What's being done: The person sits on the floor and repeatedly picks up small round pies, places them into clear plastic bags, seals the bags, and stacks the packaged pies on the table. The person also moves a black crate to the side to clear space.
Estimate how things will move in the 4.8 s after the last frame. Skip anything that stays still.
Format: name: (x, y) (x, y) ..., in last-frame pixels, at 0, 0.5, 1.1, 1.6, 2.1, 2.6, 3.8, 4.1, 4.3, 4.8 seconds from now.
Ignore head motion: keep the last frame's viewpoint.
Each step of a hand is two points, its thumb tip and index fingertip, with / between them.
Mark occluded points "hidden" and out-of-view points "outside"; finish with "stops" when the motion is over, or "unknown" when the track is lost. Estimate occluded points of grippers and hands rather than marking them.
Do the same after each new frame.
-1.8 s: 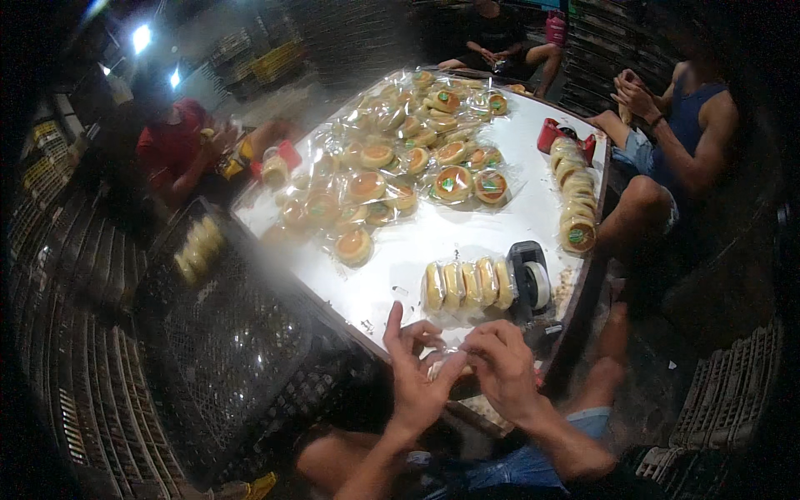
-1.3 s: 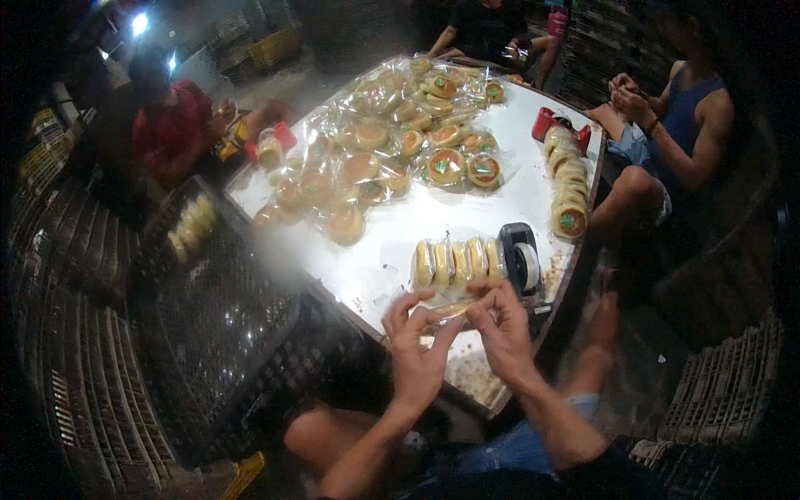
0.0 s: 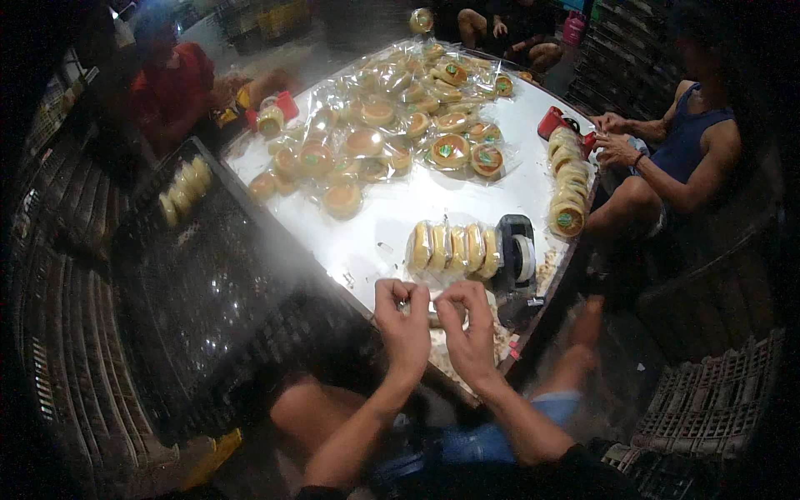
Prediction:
round pie in clear bag: (434, 312) (395, 260) (407, 256) (405, 254) stops
round pie in clear bag: hidden hidden (381, 105) (374, 115) (415, 263) (504, 330) (424, 314) (432, 342) (436, 321) (452, 296)
left hand: (421, 288)/(408, 296) (402, 258)/(392, 239) (411, 221)/(385, 226) (360, 206)/(345, 204) (369, 203)/(406, 223) (416, 268)/(439, 274) (427, 303)/(416, 269) (432, 302)/(389, 258) (449, 302)/(410, 254) (450, 285)/(440, 292)
right hand: (444, 310)/(442, 307) (443, 263)/(445, 251) (433, 199)/(437, 190) (372, 141)/(379, 126) (439, 278)/(417, 268) (512, 289)/(513, 288) (433, 312)/(439, 292) (455, 308)/(452, 291) (459, 307)/(460, 293) (463, 280)/(468, 272)

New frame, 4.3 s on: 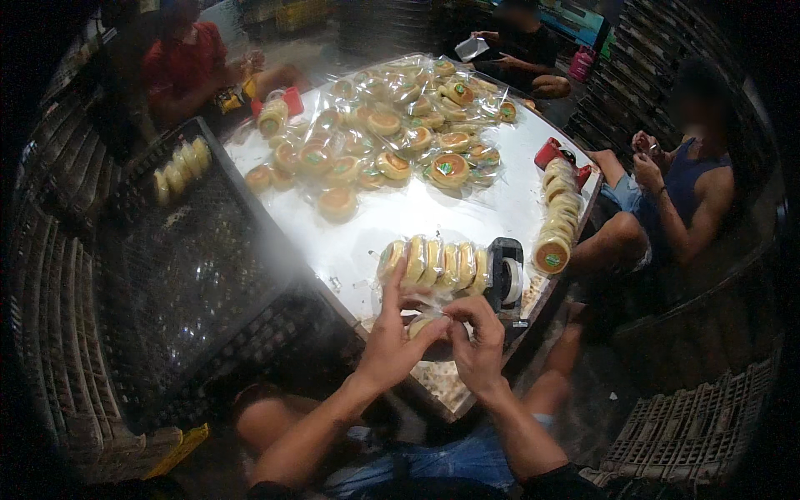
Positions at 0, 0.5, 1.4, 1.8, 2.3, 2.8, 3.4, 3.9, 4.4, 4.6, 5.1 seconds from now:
round pie in clear bag: (428, 332) (445, 310) (438, 323) (429, 353) (382, 258) stops
bagged pie with green label: hidden hidden hidden hidden hidden (392, 158) (456, 303) (483, 358) (467, 338) (443, 320) (429, 333)
left hand: (439, 316)/(405, 265) (442, 299)/(431, 304) (422, 299)/(412, 295) (433, 323)/(418, 295) (407, 257)/(381, 251) (362, 244)/(351, 236) (424, 271)/(425, 264) (431, 309)/(434, 313) (458, 330)/(455, 319) (430, 307)/(426, 303) (425, 315)/(374, 258)
right hand: (447, 321)/(450, 308) (455, 296)/(460, 288) (469, 343)/(468, 352) (426, 340)/(425, 319) (448, 247)/(452, 239) (388, 163)/(399, 154) (483, 296)/(491, 277) (523, 338)/(529, 330) (504, 320)/(507, 302) (437, 326)/(450, 291) (446, 321)/(445, 303)

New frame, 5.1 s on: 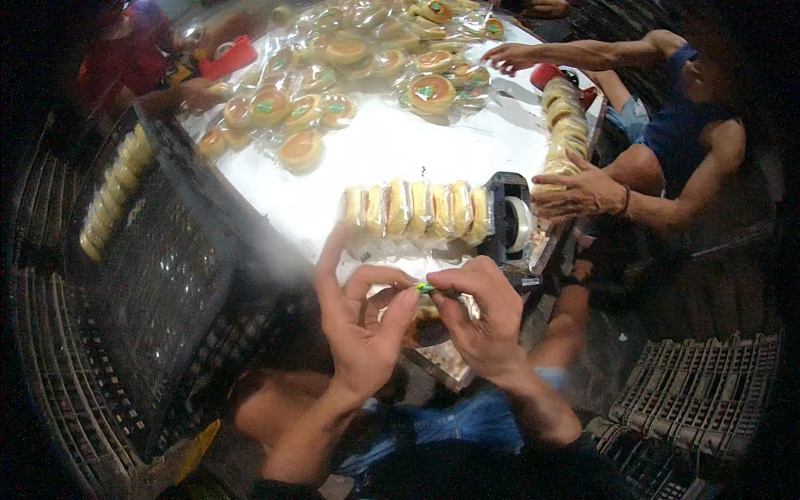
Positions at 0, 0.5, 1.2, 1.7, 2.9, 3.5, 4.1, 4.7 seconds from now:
bagged pie with green label: (419, 315) (431, 295) (436, 304) (437, 302) hidden hidden hidden hidden
row of bagged pies: (415, 209) (415, 209) (415, 209) (415, 209) (384, 197) (186, 284) hidden hidden
left hand: (411, 292)/(335, 226) (425, 285)/(418, 275) (413, 270)/(397, 267) (416, 273)/(397, 278) (378, 229)/(373, 163) (203, 307)/(174, 247) (490, 140)/(474, 65) (544, 217)/(547, 170)
right hand: (440, 292)/(435, 275) (446, 279)/(457, 277) (521, 229)/(527, 240) (443, 303)/(448, 287) (415, 226)/(396, 164) (202, 258)/(169, 235) (514, 305)/(510, 263) (602, 275)/(608, 255)

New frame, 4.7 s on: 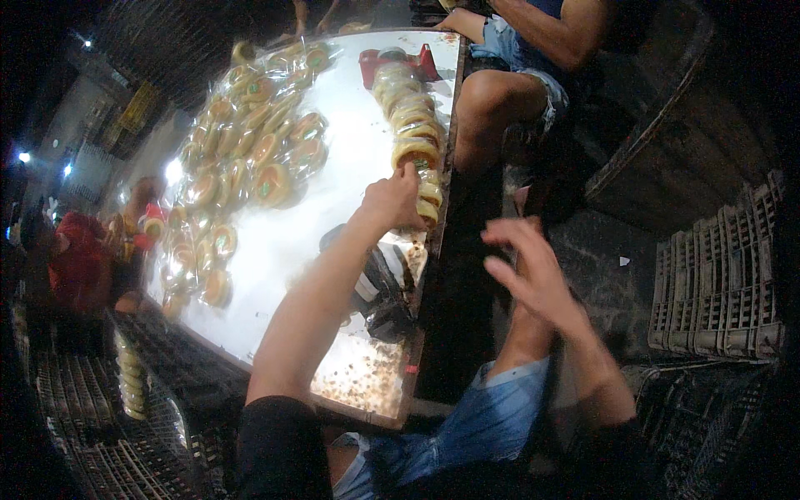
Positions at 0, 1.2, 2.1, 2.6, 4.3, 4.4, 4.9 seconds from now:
small bunch of bagged pies: (312, 289) (312, 289) (312, 289) (312, 289) (154, 374) hidden hidden
stack of bagged pies: (422, 194) (154, 475) (203, 469) (215, 477) (206, 483) stops
stack of bagged pies: (416, 144) (190, 218) (209, 444) (206, 451) hidden hidden hidden
left hand: (426, 223)/(405, 174) (169, 499)/(137, 471) (229, 483)/(184, 447) (216, 491)/(181, 460) (165, 380)/(137, 360) (180, 377)/(160, 353) (154, 211)/(146, 181)
right hand: (490, 265)/(490, 237) (215, 212)/(196, 184) (222, 450)/(186, 438) (192, 450)/(176, 422) (367, 436)/(350, 414) (371, 427)/(358, 404) (416, 379)/(405, 352)

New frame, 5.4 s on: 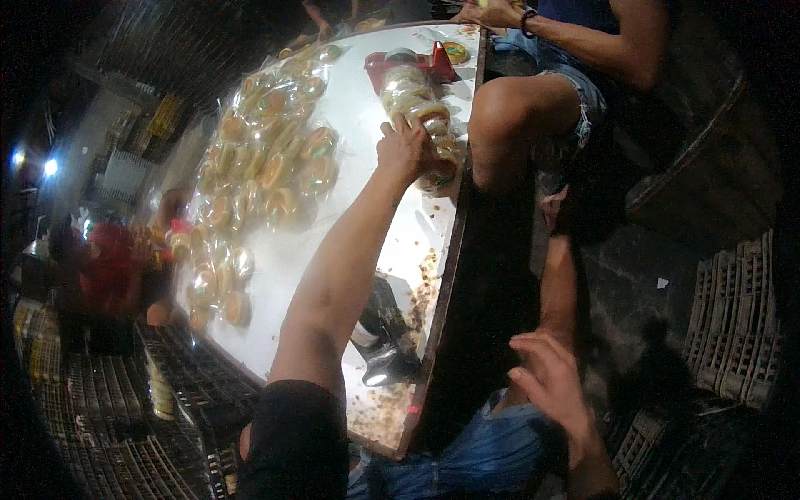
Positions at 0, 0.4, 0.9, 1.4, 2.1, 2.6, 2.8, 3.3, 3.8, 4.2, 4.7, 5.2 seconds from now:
stack of bagged pies: (431, 152) (291, 163) (119, 438) (134, 426) (140, 459) (164, 467) (189, 465) (202, 453) (201, 471) (197, 457) stops
stack of bagged pies: (408, 95) (408, 95) (417, 106) (419, 109) (317, 146) (165, 429) (199, 423) (203, 413) (226, 416) (191, 427) stops
left hand: (421, 153)/(411, 117) (296, 173)/(281, 139) (119, 413)/(106, 407) (132, 431)/(121, 432) (153, 469)/(128, 466) (171, 469)/(165, 456) (192, 454)/(188, 439) (226, 451)/(187, 426) (218, 463)/(198, 440) (188, 432)/(161, 411) (231, 409)/(222, 387) (241, 362)/(236, 345)
right hand: (507, 372)/(513, 342) (423, 178)/(415, 146) (437, 134)/(407, 81) (434, 139)/(408, 92) (310, 164)/(313, 122) (164, 438)/(164, 412) (185, 428)/(185, 395) (182, 422)/(178, 401) (193, 419)/(199, 403) (163, 405)/(159, 386) (257, 254)/(264, 214) (227, 266)/(220, 234)

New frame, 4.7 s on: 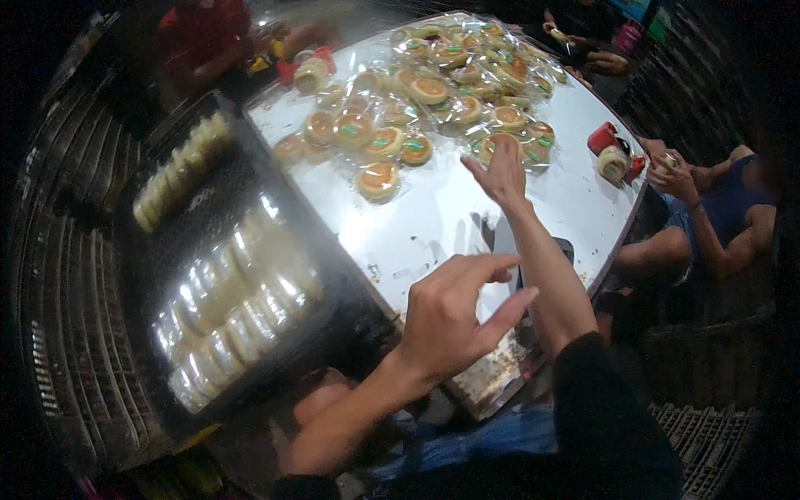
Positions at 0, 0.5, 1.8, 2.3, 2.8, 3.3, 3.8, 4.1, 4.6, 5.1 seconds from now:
bagged pie with green label: hidden hidden (459, 165) (493, 250) (557, 310) (578, 350) (522, 348) (526, 363) (509, 352) (507, 359)
left hand: (527, 302)/(512, 269) (500, 254)/(491, 232) (435, 267)/(426, 249) (461, 226)/(474, 224) (552, 261)/(548, 257) (546, 309)/(553, 320) (502, 308)/(500, 310) (509, 303)/(505, 312) (523, 326)/(516, 317) (507, 338)/(505, 310)
right hand: (462, 159)/(491, 139) (408, 137)/(418, 106) (446, 167)/(467, 155) (516, 271)/(521, 242) (574, 313)/(585, 291) (568, 370)/(625, 348) (573, 322)/(562, 318) (595, 326)/(591, 317) (563, 320)/(569, 309) (516, 340)/(524, 328)

